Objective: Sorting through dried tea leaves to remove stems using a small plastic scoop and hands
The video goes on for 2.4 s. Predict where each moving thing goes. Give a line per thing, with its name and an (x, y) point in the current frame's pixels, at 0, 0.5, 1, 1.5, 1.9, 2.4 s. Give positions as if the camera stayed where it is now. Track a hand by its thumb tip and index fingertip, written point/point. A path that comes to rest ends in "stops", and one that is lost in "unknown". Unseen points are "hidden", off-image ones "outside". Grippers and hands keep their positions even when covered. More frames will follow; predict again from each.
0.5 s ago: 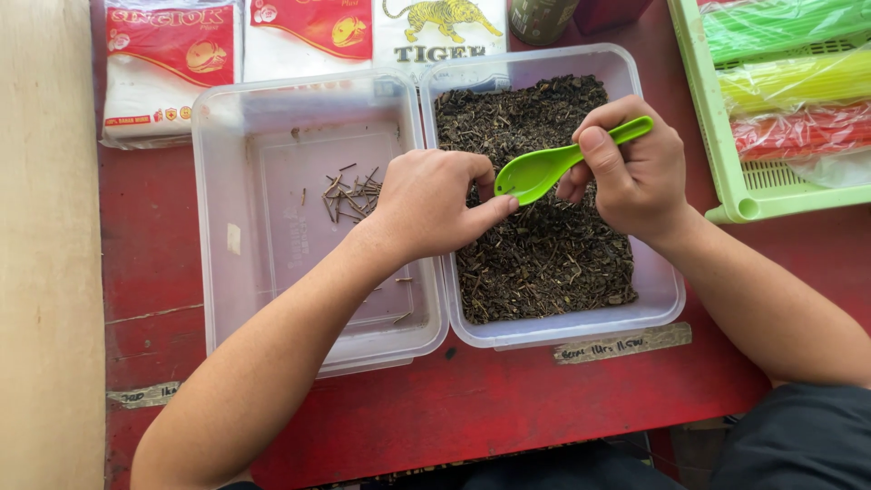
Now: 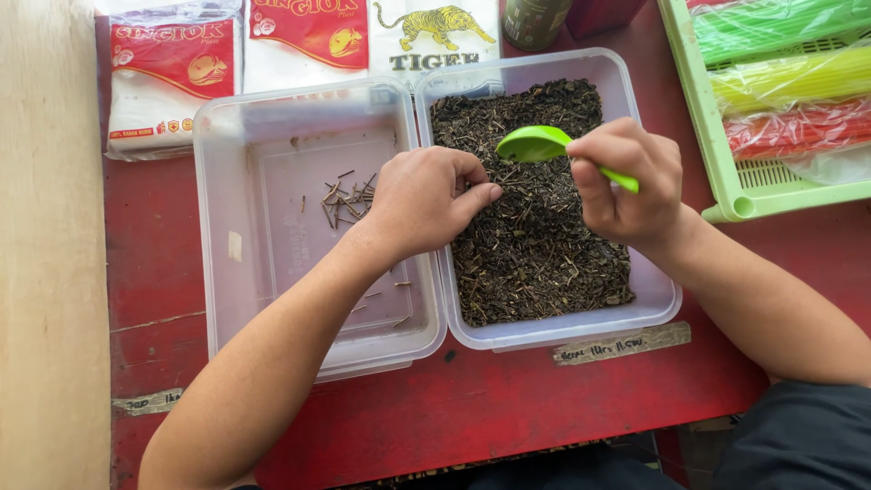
small green plastic scoop: (558, 146) (562, 159) (569, 175) (559, 203) (551, 204) (564, 206)
left hand: (492, 189)/(482, 194) (465, 158)/(466, 171) (428, 196)/(409, 209) (489, 217)/(463, 220) (489, 213)/(461, 217) (489, 212)/(456, 214)
right hand: (574, 164)/(567, 144) (582, 186)/(572, 163) (585, 157)/(576, 161) (557, 150)/(570, 169) (548, 165)/(543, 182) (576, 199)/(572, 199)

